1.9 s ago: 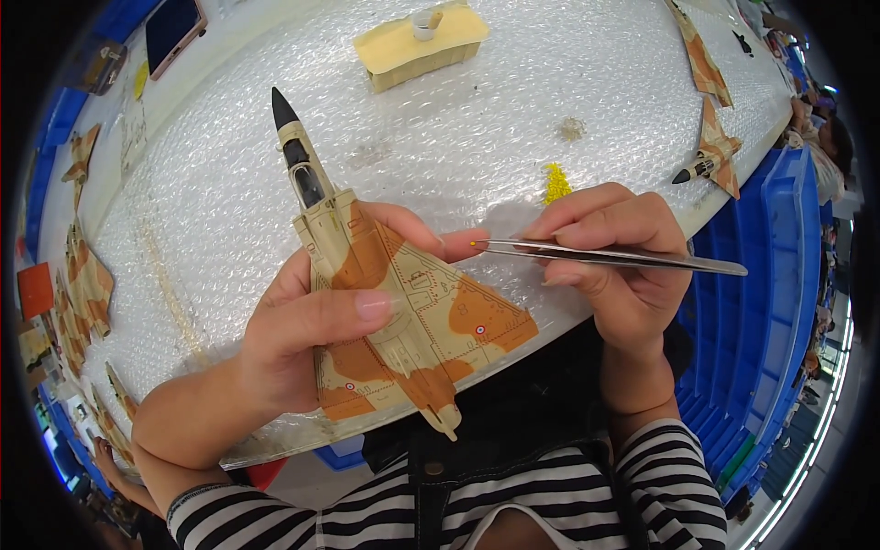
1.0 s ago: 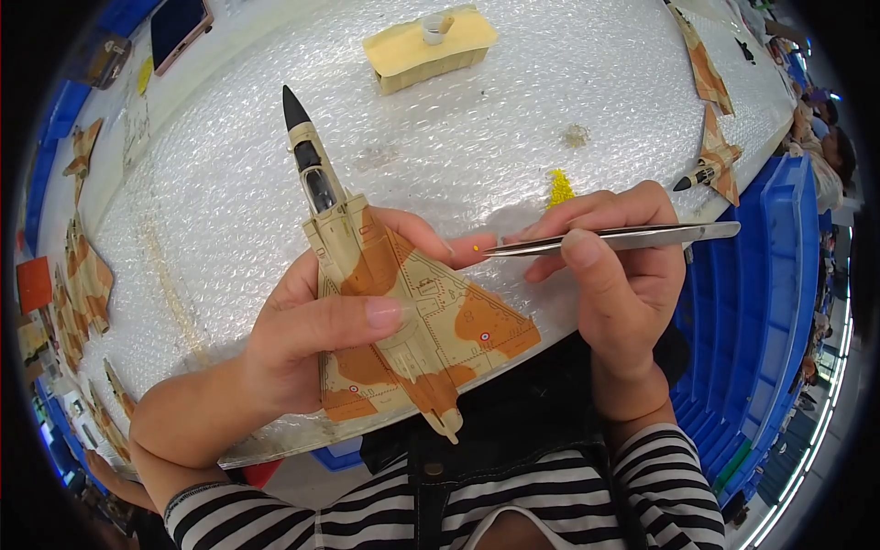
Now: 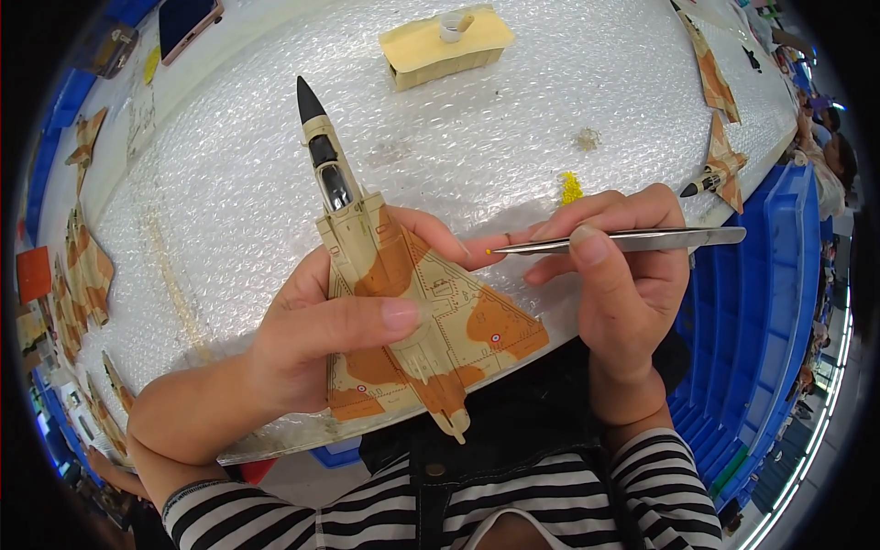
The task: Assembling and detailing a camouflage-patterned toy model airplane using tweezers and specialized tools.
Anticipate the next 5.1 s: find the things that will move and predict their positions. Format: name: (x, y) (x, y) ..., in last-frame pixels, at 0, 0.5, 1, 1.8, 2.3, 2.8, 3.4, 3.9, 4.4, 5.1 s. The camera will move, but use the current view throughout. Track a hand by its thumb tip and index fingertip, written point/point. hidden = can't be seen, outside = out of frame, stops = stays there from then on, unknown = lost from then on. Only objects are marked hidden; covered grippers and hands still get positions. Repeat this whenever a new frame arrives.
camouflage model airplane: (398, 280) (399, 276) (393, 274) (411, 265) (413, 264) (415, 262) (408, 267) stops
metal tweezers: (622, 241) (635, 241) (558, 291) (514, 334) (547, 272) (556, 259) (557, 206) (540, 192) (500, 159) (561, 183)
tiny yellow plastic part: (491, 250) (507, 241) (354, 234) (338, 238) (354, 233) (355, 232) (357, 232) (351, 236) (345, 242) (340, 244)
right hand: (572, 249)/(592, 221) (606, 223)/(615, 220) (451, 248)/(478, 225) (412, 272)/(436, 251) (430, 236)/(465, 205) (427, 220)/(455, 192) (420, 199)/(458, 173) (394, 191)/(443, 167) (376, 194)/(411, 165) (375, 214)/(408, 188)

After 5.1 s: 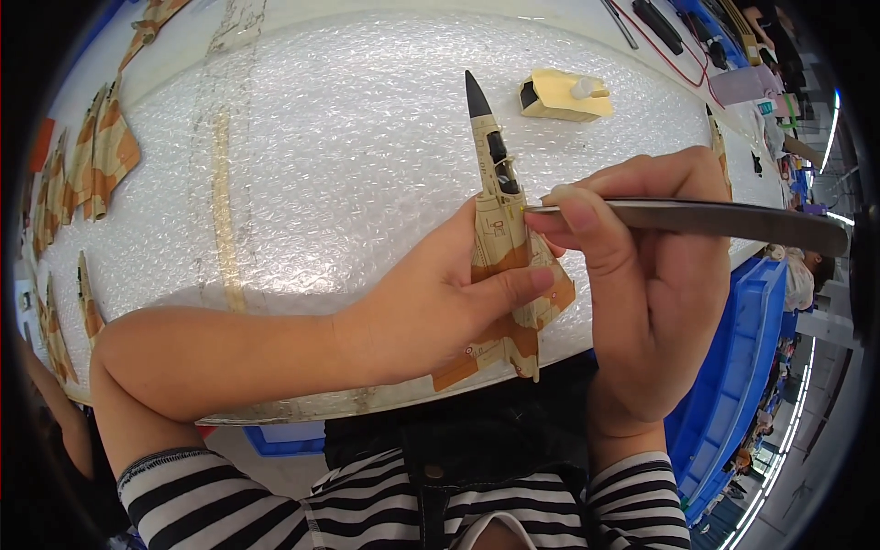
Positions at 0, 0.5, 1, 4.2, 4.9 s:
camouflage model airplane: (512, 254) (512, 253) (512, 254) (506, 272) (509, 259)
metal tweezers: (690, 216) (693, 214) (696, 215) (650, 271) (692, 105)
tiny yellow plastic part: (524, 209) (524, 207) (528, 210) (504, 245) (504, 227)
left hand: (546, 275)/(538, 238) (548, 272)/(542, 238) (553, 276)/(542, 240) (534, 307)/(542, 238) (527, 294)/(552, 236)
right hand: (571, 198)/(600, 191) (566, 196)/(598, 188) (571, 197)/(600, 190) (617, 270)/(635, 249) (673, 118)/(656, 96)

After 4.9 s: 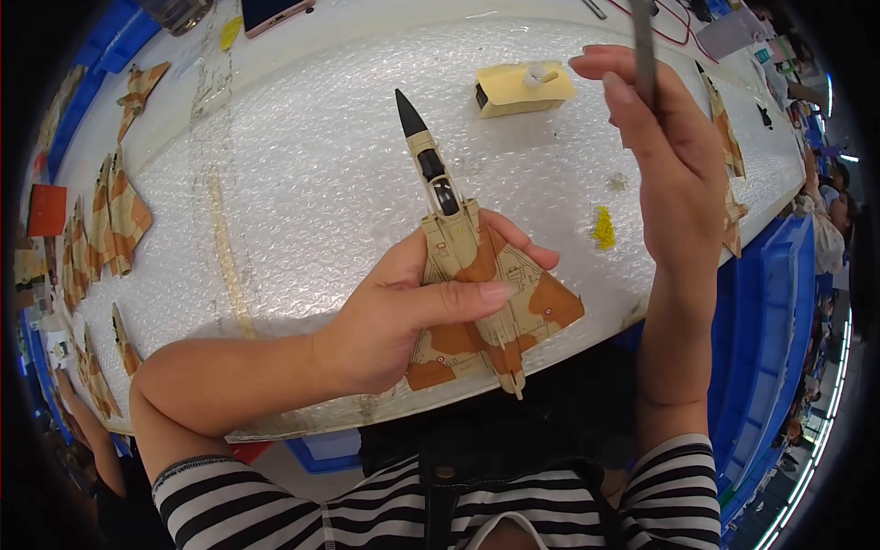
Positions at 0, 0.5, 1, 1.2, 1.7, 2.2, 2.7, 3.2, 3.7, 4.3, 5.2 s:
metal tweezers: (645, 62) (624, 68) (661, 230) (661, 235) (657, 238) (658, 235) (660, 52) (695, 183) (691, 254) (687, 270) (685, 271)
needle glue applicator: (547, 77) (558, 70) (559, 218) (555, 227) (552, 230) (555, 231) (577, 66) (518, 65) stops
tiny yellow plastic part: (468, 237) (465, 224) (482, 249) (483, 250) (482, 252) (482, 252) hidden hidden hidden hidden hidden
left hand: (496, 302)/(522, 237) (498, 296)/(527, 237) (509, 267)/(533, 246) (506, 265)/(531, 243) (499, 273)/(531, 210) (498, 272)/(529, 215) (510, 291)/(527, 243) (502, 306)/(510, 231) (487, 310)/(502, 227) (487, 316)/(502, 231) (484, 318)/(497, 230)
right hand: (624, 83)/(604, 63) (577, 60)/(583, 46) (592, 176)/(578, 199) (591, 182)/(575, 201) (579, 188)/(572, 201) (584, 183)/(574, 202) (606, 45)/(607, 41) (698, 147)/(688, 135) (651, 250)/(664, 234) (644, 259)/(662, 247) (639, 259)/(658, 247)

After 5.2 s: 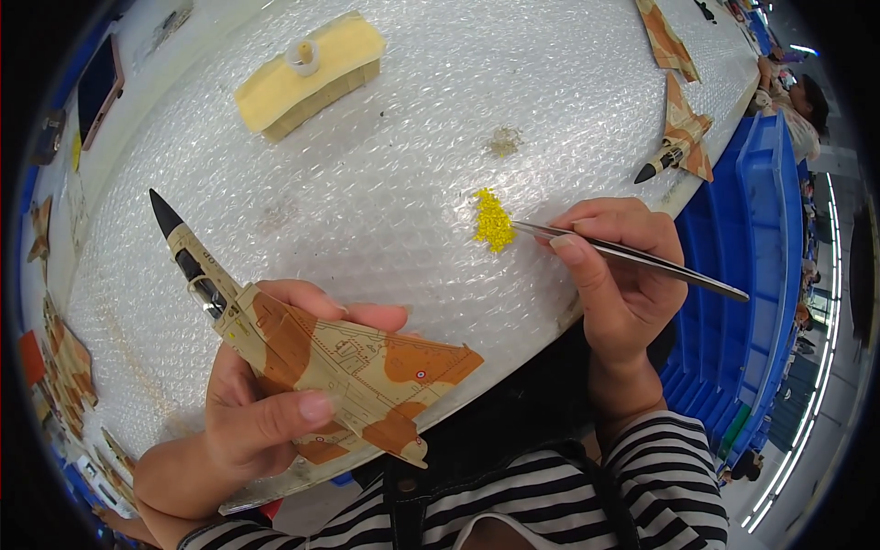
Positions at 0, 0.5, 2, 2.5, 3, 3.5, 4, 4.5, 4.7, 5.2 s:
metal tweezers: (633, 256) hidden hidden (546, 361) (540, 376) (530, 264) (529, 254) (471, 367) (421, 432) (362, 469)
tiny yellow plastic part: hidden hidden hidden hidden (246, 308) hidden hidden hidden hidden (272, 293)
tiny yellow plastic part: hidden hidden hidden hidden (385, 305) (372, 313) (375, 306) (295, 367) (259, 381) (244, 380)

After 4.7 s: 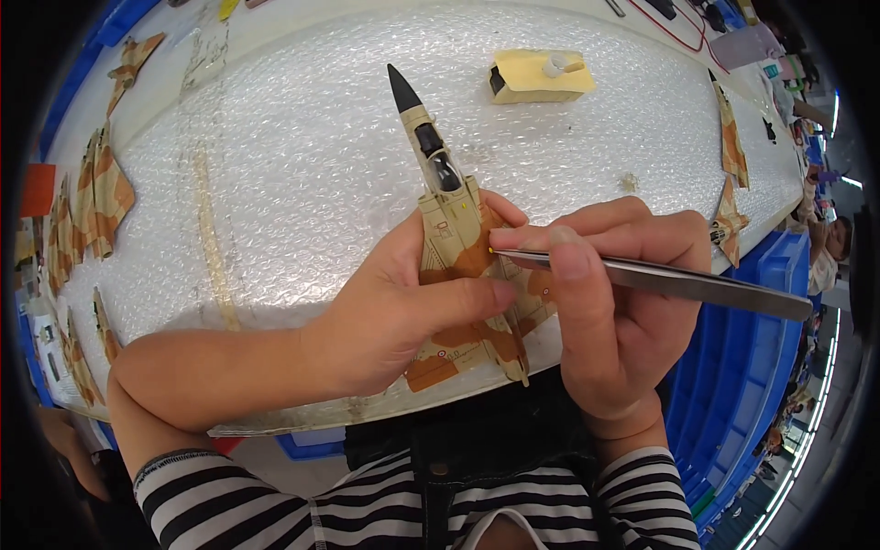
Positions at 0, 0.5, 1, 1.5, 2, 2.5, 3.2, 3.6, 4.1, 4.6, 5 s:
camouflage model airplane: (472, 256) (472, 255) (472, 255) (471, 255) (471, 251) (472, 246) (468, 241) (464, 246) (463, 244) stops
metal tweezers: (657, 279) (639, 289) (636, 293) (633, 327) (675, 300) (712, 293) (601, 356) (578, 366) (569, 358) stops
tiny yellow plastic part: (491, 250) (470, 246) (471, 247) hidden hidden hidden hidden hidden (471, 249) (473, 251) (469, 245)
left hand: (509, 290)/(516, 219) (500, 295)/(515, 212) (506, 280)/(511, 221) (508, 283)/(516, 206) (504, 288)/(515, 215) (507, 299)/(520, 210) (511, 293)/(510, 182) (501, 300)/(507, 184) unknown
right hand: (559, 249)/(595, 243) (527, 260)/(562, 250) (521, 258)/(554, 250) (504, 271)/(526, 260) (599, 254)/(629, 245) (696, 264)/(693, 255) (530, 333)/(578, 303) (513, 331)/(550, 310) (501, 327)/(538, 306) stops

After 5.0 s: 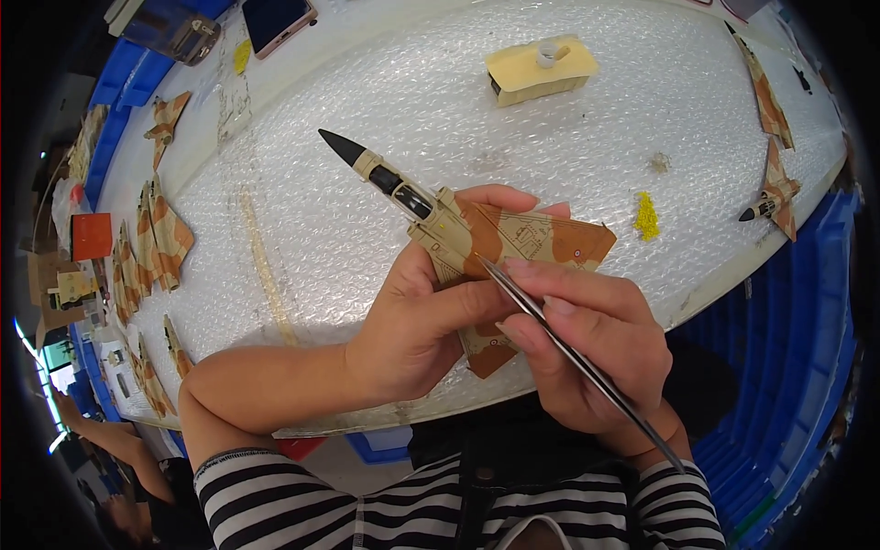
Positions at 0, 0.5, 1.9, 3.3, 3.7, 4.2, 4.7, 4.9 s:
camouflage model airplane: (476, 247) hidden (472, 248) (473, 242) (472, 243) (518, 328) (479, 533) (491, 523)
metal tweezers: (584, 364) (587, 364) (580, 373) (580, 367) (588, 358) (758, 308) hidden hidden
right hand: (519, 333)/(542, 312) (515, 326)/(528, 311) (508, 332)/(535, 312) (508, 316)/(515, 301) (511, 313)/(543, 297) (728, 291)/(729, 263) unknown

